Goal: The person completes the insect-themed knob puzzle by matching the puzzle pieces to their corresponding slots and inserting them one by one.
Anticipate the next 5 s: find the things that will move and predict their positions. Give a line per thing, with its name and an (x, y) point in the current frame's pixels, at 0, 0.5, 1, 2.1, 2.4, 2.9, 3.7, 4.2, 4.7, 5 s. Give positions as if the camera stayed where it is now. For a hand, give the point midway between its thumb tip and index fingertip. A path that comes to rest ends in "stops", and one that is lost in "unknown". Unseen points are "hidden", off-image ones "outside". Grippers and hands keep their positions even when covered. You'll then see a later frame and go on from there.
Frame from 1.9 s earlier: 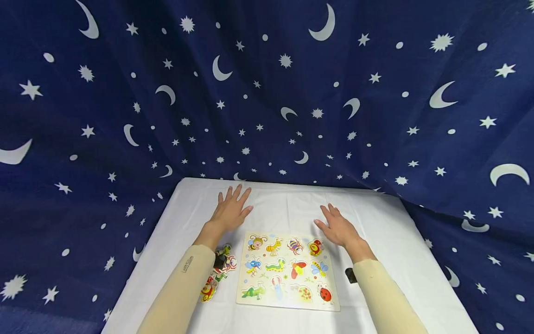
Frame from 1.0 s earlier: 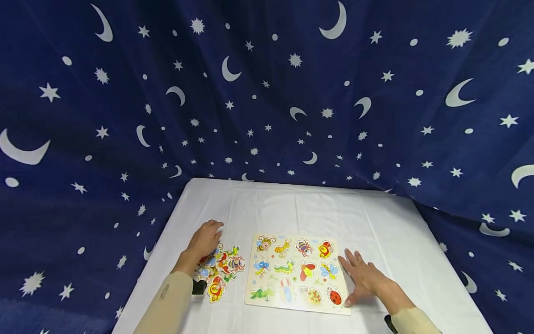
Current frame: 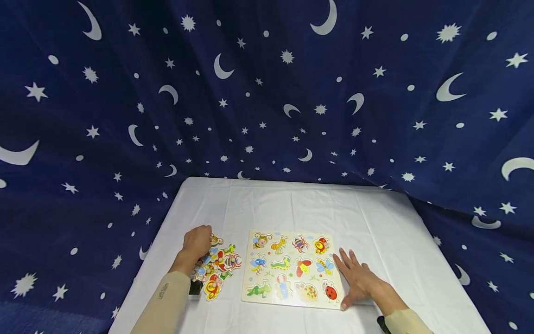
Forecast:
bee puzzle piece: (215, 241) (232, 234) (258, 239) stops
green caterpillar puzzle piece: (227, 250) (227, 250) (227, 250) (227, 250) (227, 250) (227, 250) (233, 244) (255, 243) (274, 256) (283, 259)
left hand: (212, 243) (232, 235) (257, 238) (264, 242) (263, 242) (230, 249) (232, 251) (257, 247) (276, 261) (282, 263)

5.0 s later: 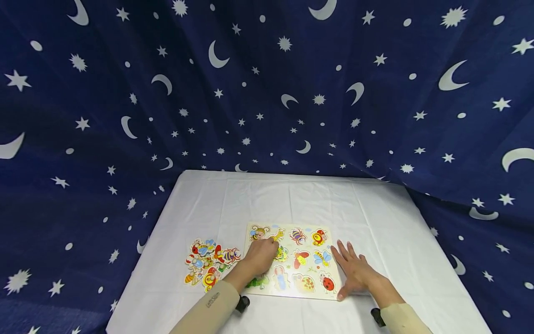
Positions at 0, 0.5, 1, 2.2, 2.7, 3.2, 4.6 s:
striped spider puzzle piece: (232, 255) (232, 255) (232, 255) (236, 252) (255, 240) (270, 237) (300, 238)
left hand: (280, 256) (284, 258) (272, 256) (240, 251) (258, 240) (276, 237) (304, 238)

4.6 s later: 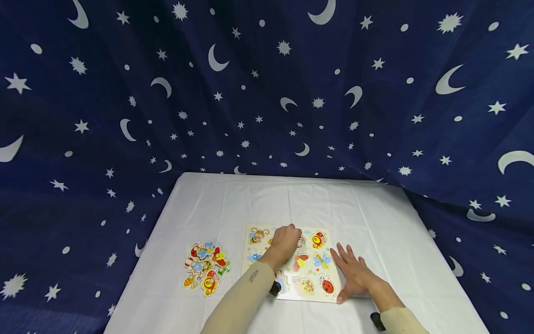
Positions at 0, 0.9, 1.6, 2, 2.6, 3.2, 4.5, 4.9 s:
red-winged firefly puzzle piece: (219, 257) (219, 257) (219, 257) (219, 257) (222, 258) (224, 258) (287, 255) (300, 257)
left hand: (303, 240) (303, 243) (281, 251) (266, 251) (229, 256) (225, 257) (291, 257) (303, 261)

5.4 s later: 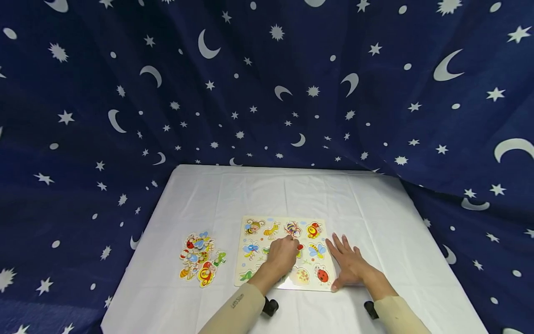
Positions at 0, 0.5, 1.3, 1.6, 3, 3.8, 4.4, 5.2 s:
green grasshopper puzzle piece: (219, 259) (219, 259) (219, 259) (219, 259) (223, 257) (251, 268) (256, 272) (257, 271)
left hand: (303, 254) (304, 252) (279, 249) (269, 251) (224, 263) (253, 270) (259, 274) (259, 276)

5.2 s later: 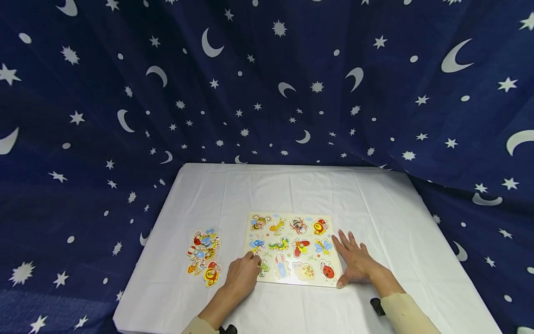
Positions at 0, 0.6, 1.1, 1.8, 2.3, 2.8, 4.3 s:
blue and yellow dragonfly puzzle piece: (212, 238) (212, 238) (213, 239) (215, 240) (222, 236) (248, 236) (315, 241)
left hand: (265, 272) (263, 268) (235, 245) (214, 242) (223, 236) (252, 236) (320, 244)

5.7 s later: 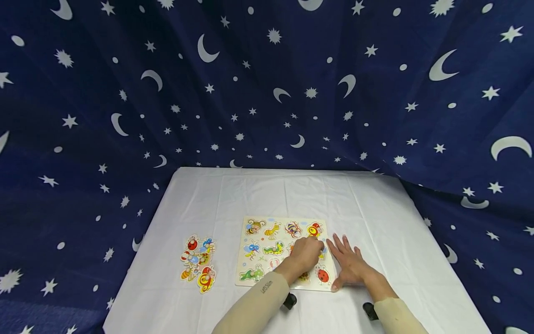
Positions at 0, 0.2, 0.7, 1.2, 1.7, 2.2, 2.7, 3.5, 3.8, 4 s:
blue fly puzzle piece: (207, 246) (207, 246) (207, 246) (207, 246) (207, 246) (209, 245) (212, 245) (244, 244) (254, 246) (255, 247)
left hand: (329, 255) (325, 251) (308, 243) (281, 232) (249, 227) (217, 242) (210, 248) (245, 247) (255, 248) (258, 250)

